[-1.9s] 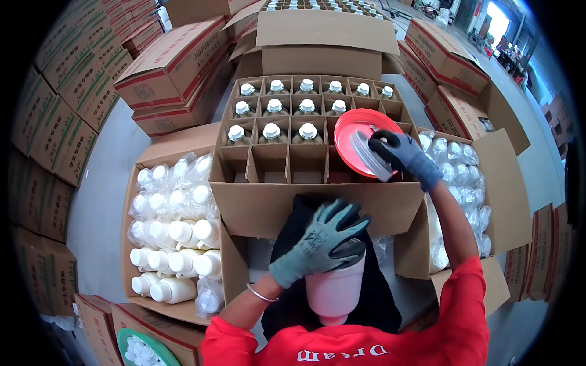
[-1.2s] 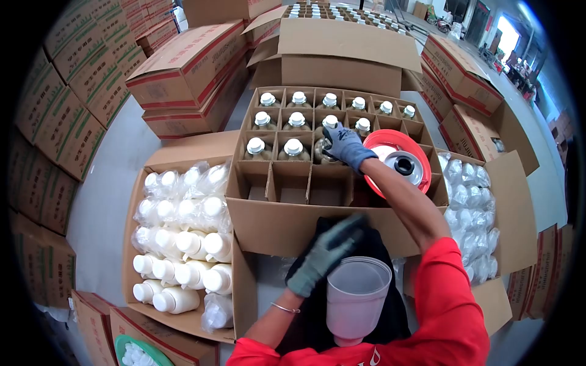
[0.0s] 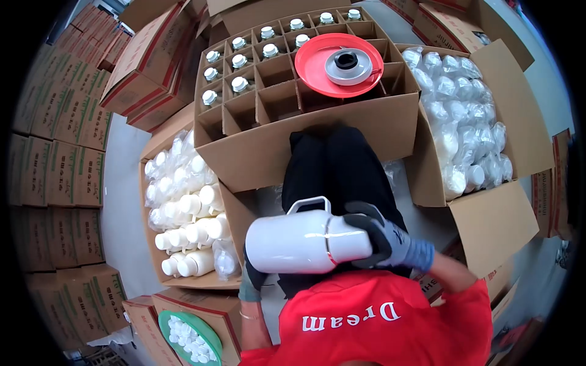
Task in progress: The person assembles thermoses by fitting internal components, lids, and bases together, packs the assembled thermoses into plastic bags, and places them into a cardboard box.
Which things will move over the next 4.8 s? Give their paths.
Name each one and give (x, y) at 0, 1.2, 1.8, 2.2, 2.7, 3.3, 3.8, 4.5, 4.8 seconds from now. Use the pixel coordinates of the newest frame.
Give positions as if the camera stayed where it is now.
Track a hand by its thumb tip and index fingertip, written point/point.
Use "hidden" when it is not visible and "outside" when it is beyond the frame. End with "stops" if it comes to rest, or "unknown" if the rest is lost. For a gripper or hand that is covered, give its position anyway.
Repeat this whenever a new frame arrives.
lavender thermos body: (291, 243) (264, 223) (275, 218) (277, 219) (330, 228) (334, 225) stops
lavender thermos base with black plug: (347, 66) (347, 66) (347, 66) (347, 66) (347, 66) (360, 35) (319, 103) (312, 134) (273, 108)
silver glass liner with white stopper: hidden hidden hidden (304, 199) (334, 212) stops
lavender thermos cup lid: (350, 240) (335, 53) stops
right hand: (358, 266)/(350, 224) (309, 247)/(281, 186) (299, 234)/(277, 165) (301, 241)/(286, 172) (368, 121)/(367, 103) (349, 48)/(347, 36) (328, 89)/(312, 69) (321, 137)/(289, 116) (294, 109)/(288, 88)

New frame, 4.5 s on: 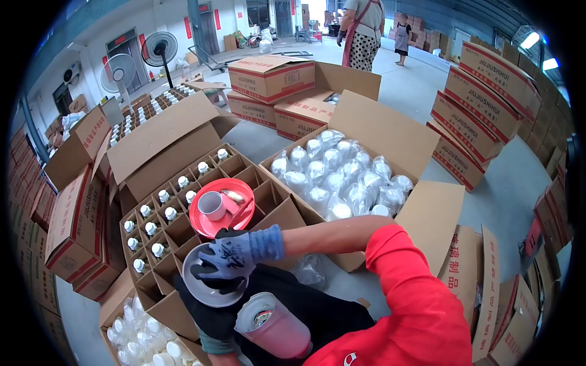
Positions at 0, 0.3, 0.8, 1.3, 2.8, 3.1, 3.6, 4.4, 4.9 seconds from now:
lavender thermos body: (275, 328) (275, 328) (275, 328) (285, 336) (294, 348) (294, 335) (290, 301) (274, 306) (246, 304)
lavender thermos base with black plug: (214, 275) (184, 267) (241, 310) (261, 321) hidden (290, 310) (316, 280) (289, 282) (249, 276)
left hand: (233, 287)/(203, 263) (209, 274)/(186, 261) (243, 324)/(235, 302) (270, 334)/(261, 314) (273, 331)/(273, 324) (281, 333)/(282, 320) (269, 312)/(269, 303) (245, 305)/(246, 295) (213, 304)/(210, 294)
right hand: (223, 274)/(196, 269) (198, 263)/(189, 250) (255, 271)/(244, 268) (254, 309)/(247, 302) (298, 340)/(279, 321) (297, 319)/(280, 301) (296, 276)/(281, 275) (283, 276)/(262, 258) (260, 289)/(231, 262)

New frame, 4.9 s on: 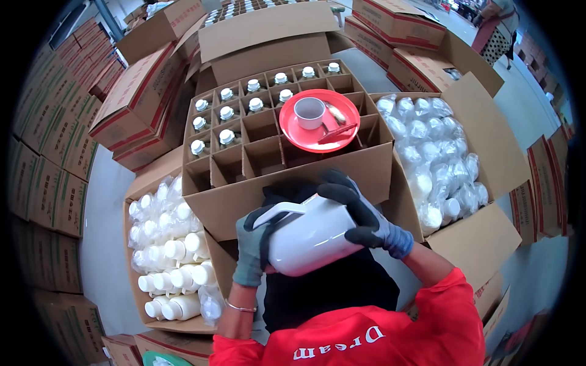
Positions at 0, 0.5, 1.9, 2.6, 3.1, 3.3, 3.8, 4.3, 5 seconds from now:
lavender thermos body: (309, 235) (228, 198) (322, 260) (282, 216) (281, 201) (265, 194) (318, 268) (320, 286) (320, 286)
lavender thermos base with black plug: (344, 212) (201, 160) (337, 296) (306, 201) (331, 195) (309, 180) hidden hidden hidden
lavender thermos cup lid: (309, 113) (308, 112) hidden hidden (197, 215) (232, 214) (298, 209) (307, 242) (307, 242)
red pronged wrench tool: (337, 134) hidden (327, 138) (350, 226) (329, 169) (332, 138) (336, 131) stops
clear plastic bag: hidden hidden hidden hidden hidden hidden (475, 187) (451, 198) (367, 110)
left hand: (273, 221)/(275, 208) (221, 226)/(228, 210) (283, 205)/(295, 195) (248, 210)/(246, 198) (253, 211)/(254, 195) (212, 195)/(214, 179) (317, 252)/(308, 222) (274, 270)/(257, 232) (360, 209)/(331, 148)
right hand: (351, 233)/(327, 185) (305, 121)/(320, 90) (326, 137)/(326, 126) (342, 218)/(318, 208) (318, 186)/(311, 187) (327, 138)/(323, 138) (390, 144)/(396, 131) (448, 177)/(453, 179) (339, 39)/(327, 43)

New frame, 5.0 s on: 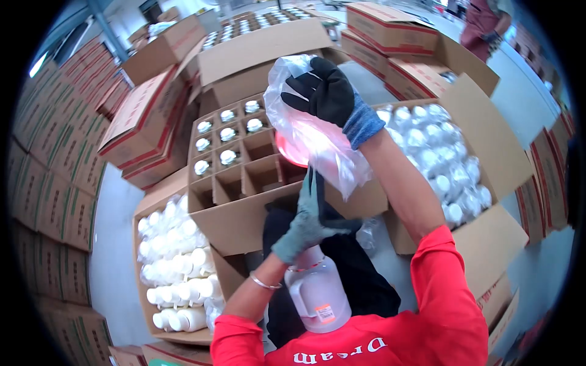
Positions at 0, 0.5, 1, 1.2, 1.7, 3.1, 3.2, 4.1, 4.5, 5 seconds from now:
lavender thermos body: (318, 295) (318, 295) (318, 295) (327, 293) (303, 305) (200, 319) (196, 319) (192, 314) stops
lavender thermos cup lid: (309, 255) (309, 255) (309, 255) (315, 252) (274, 266) hidden hidden hidden hidden hidden
clear plastic bag: (316, 133) (254, 194) (303, 253) (322, 279) (287, 297) (198, 318) (194, 318) (192, 314) stops
cream thermos body: (210, 287) (210, 287) (210, 287) (210, 287) (210, 287) (210, 287) (210, 287) (304, 278) (303, 270) (299, 267)
cream thermos base with black plug: hidden hidden hidden hidden hidden hidden hidden (298, 249) (295, 237) (296, 234)
cream thermos cup lid: hidden (205, 288) (205, 288) (205, 288) (205, 288) (205, 288) (205, 288) (310, 307) stops
left hand: (348, 221)/(317, 164) (252, 206)/(250, 197) (281, 304)/(284, 290) (298, 338)/(303, 326) (269, 310)/(263, 303) (216, 300)/(215, 298) (214, 298)/(212, 297) (269, 244)/(278, 231) (266, 248)/(269, 239) (249, 251)/(258, 237)
right hand: (317, 61)/(306, 67) (290, 194)/(277, 169) (341, 259)/(341, 243) (351, 290)/(348, 276) (356, 320)/(348, 314) (264, 285)/(248, 277) (267, 283)/(251, 276) (318, 268)/(306, 248) (332, 247)/(325, 230) (342, 219)/(337, 206)

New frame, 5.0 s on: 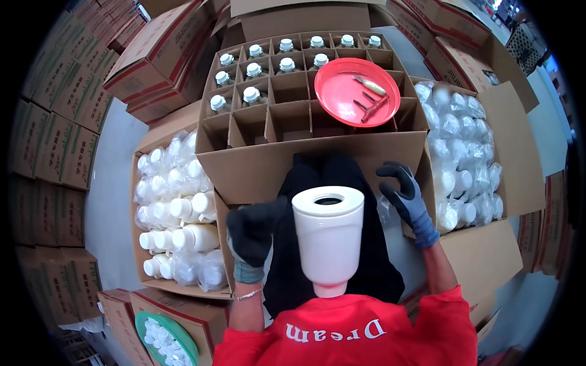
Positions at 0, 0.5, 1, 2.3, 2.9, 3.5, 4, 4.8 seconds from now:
cream thermos body: (329, 242) (329, 242) (329, 242) (329, 242) (319, 262) (293, 256) (273, 251) (259, 247)
cream thermos base with black plug: (328, 201) (315, 184) (342, 157) (348, 87) stops
silver glass liner with white stopper: (252, 97) (252, 97) (252, 97) (244, 116) (269, 226) (289, 231) (301, 234) (301, 236)
cream thermos cup lid: (330, 288) (330, 288) (330, 288) (330, 288) (365, 288) (353, 266) (336, 282) (336, 282)
left hand: (268, 213)/(281, 196) (311, 215)/(311, 170) (340, 210)/(351, 180) (229, 130)/(239, 109) (279, 231)/(258, 187) unknown
right hand: (379, 193)/(376, 177) (338, 201)/(340, 154) (342, 160)/(332, 134) (252, 126)/(241, 89) (364, 289)/(377, 256) (360, 287)/(347, 282) (313, 281)/(304, 218) (293, 284)/(288, 224)

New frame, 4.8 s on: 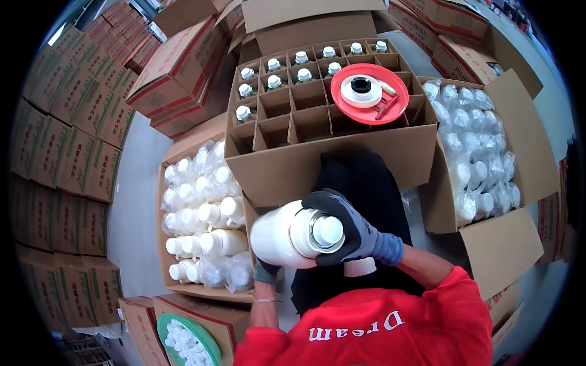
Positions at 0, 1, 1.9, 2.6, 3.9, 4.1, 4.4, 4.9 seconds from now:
cream thermos body: (288, 236) (303, 240) (337, 220) (347, 214) (383, 261) (384, 271) (405, 250) (402, 220)
cream thermos base with black plug: (361, 91) (361, 91) (361, 91) (343, 123) (406, 254) (415, 251) (424, 239) (419, 205)
silver glass liner with white stopper: (327, 231) hidden (328, 196) (345, 205) hidden hidden hidden hidden
cream thermos cup lid: (359, 267) (355, 226) (360, 261) (357, 254) (343, 289) (341, 293) (336, 257) hidden
left hand: (292, 249)/(282, 229) (295, 259)/(291, 244) (332, 211)/(331, 195) (354, 150)/(345, 115) (356, 236)/(355, 229) (352, 244)/(358, 239) (366, 244)/(378, 232) (359, 206)/(370, 194)
right hand: (322, 263)/(316, 204) (358, 231)/(360, 201) (377, 173)/(382, 163) (337, 131)/(331, 109) (405, 262)/(424, 248) (412, 267)/(409, 237) (418, 230)/(408, 212) (428, 188)/(415, 165)

